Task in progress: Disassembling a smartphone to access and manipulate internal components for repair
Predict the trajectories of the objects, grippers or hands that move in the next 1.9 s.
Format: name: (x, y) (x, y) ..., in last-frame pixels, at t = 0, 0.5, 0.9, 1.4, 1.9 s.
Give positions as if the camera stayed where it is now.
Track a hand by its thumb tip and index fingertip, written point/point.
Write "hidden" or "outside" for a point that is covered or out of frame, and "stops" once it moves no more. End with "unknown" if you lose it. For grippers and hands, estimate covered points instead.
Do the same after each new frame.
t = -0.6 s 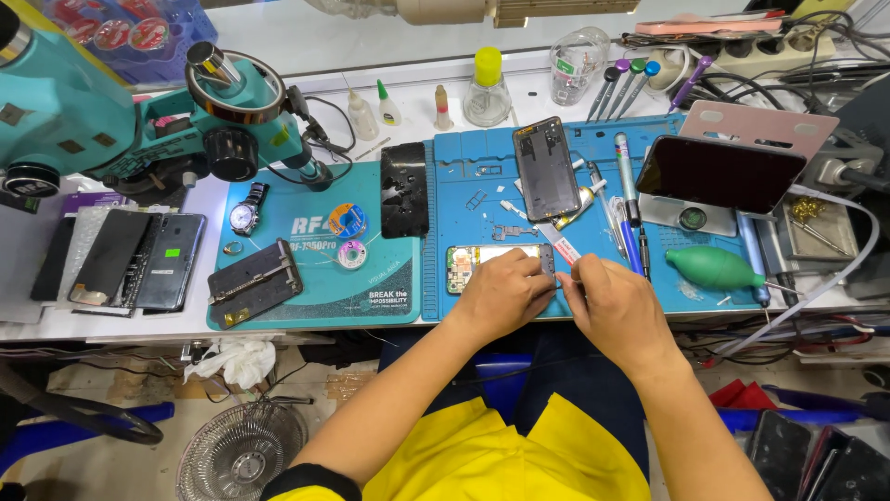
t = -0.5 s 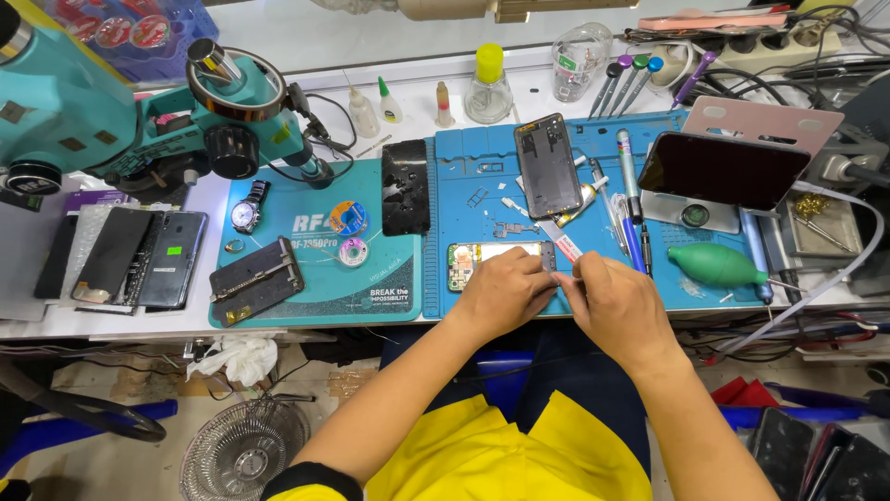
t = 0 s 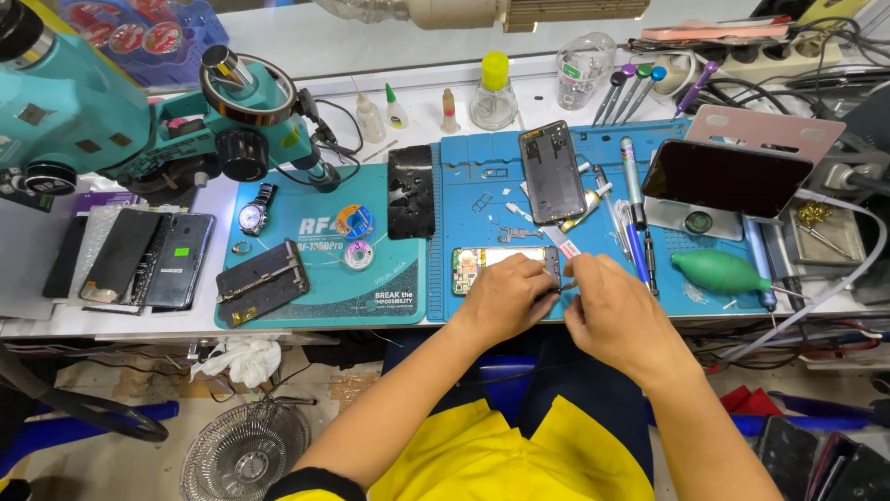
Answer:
thin metal tweezers: (569, 285) (576, 281) (579, 277) (613, 274) (621, 278)
left hand: (552, 293)/(548, 287) (552, 295)/(549, 286) (552, 291)/(548, 286) (552, 289)/(551, 288) (528, 256)/(530, 258)
right hand: (570, 289)/(572, 278) (577, 280)/(586, 271) (576, 276)/(588, 269) (610, 269)/(629, 265) (618, 276)/(638, 271)

